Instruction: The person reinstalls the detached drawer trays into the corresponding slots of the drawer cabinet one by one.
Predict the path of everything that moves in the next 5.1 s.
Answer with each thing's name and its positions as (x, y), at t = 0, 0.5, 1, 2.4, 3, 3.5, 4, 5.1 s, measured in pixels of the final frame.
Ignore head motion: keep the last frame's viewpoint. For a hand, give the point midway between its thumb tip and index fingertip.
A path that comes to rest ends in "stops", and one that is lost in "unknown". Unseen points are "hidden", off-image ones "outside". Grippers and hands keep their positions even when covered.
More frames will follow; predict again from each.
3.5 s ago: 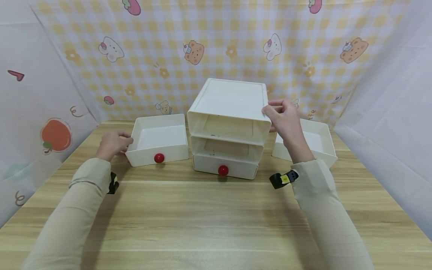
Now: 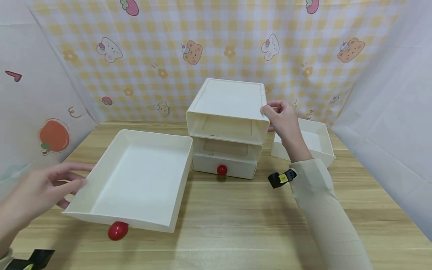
white drawer tray with red knob: (138, 181) (165, 185) (191, 193) (215, 183) (218, 176) (221, 170) (222, 167) (224, 167)
left hand: (87, 177) (115, 176) (145, 178) (172, 172) (178, 163) (182, 152) (184, 148) (206, 175)

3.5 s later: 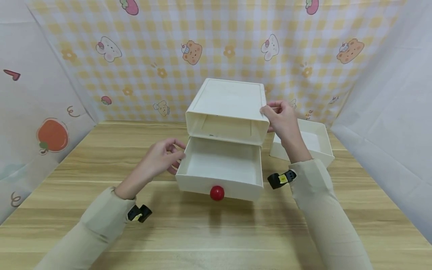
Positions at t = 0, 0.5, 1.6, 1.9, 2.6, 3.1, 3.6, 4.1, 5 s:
white drawer tray with red knob: (221, 170) (221, 167) (224, 167) (225, 167) (226, 164) (227, 161) (224, 159) (225, 159) (226, 155)
left hand: (182, 152) (184, 148) (206, 175) (205, 174) (206, 163) (209, 158) (215, 171) (217, 171) (218, 160)

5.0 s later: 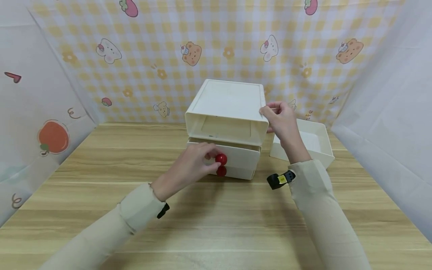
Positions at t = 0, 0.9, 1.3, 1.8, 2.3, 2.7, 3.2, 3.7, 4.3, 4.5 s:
white drawer tray with red knob: (226, 155) (226, 152) (226, 152) (239, 154) stops
white drawer cabinet: (226, 124) (226, 124) (226, 124) (226, 124) (226, 124) (226, 124) (227, 124) (229, 126) (235, 126) (237, 126)
left hand: (218, 160) (220, 155) (221, 155) (220, 151) (195, 103) (192, 96) (194, 97) (196, 99) (200, 104) (202, 105)

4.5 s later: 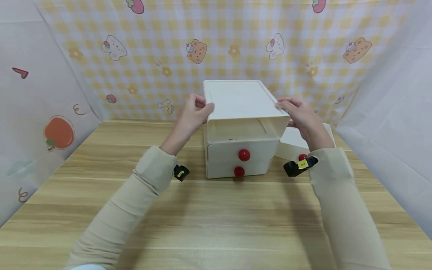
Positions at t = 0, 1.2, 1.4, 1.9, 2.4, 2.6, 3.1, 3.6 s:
white drawer tray with red knob: (299, 143) (299, 143) (299, 143) (299, 143) (306, 143) (306, 143) (310, 147) (315, 155)
right hand: (274, 102) (339, 133) (343, 141) (337, 152) (332, 152) (335, 152) (341, 155) (349, 162)

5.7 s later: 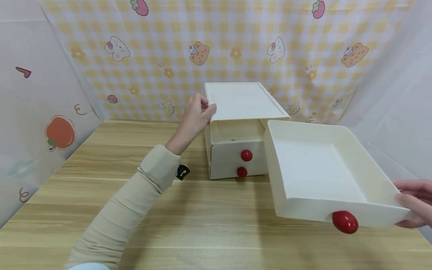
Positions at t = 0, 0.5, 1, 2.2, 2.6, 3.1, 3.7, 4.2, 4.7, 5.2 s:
white drawer tray with red knob: hidden (307, 170) (295, 169) (268, 171) (268, 168) (261, 162) (260, 159) (259, 154) (258, 150) (256, 146)

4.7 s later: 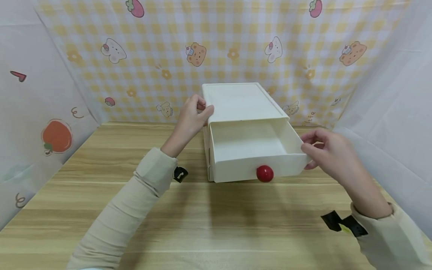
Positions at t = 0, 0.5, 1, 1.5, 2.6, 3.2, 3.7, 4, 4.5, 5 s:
white drawer tray with red knob: (257, 151) (255, 147) (255, 146) (254, 146) (254, 147) (251, 145) (249, 139) (248, 136) (247, 134) (246, 132)
right hand: (300, 143) (295, 135) (294, 129) (283, 133) (269, 152) (265, 144) (261, 133) (258, 129) (257, 123) (258, 122)

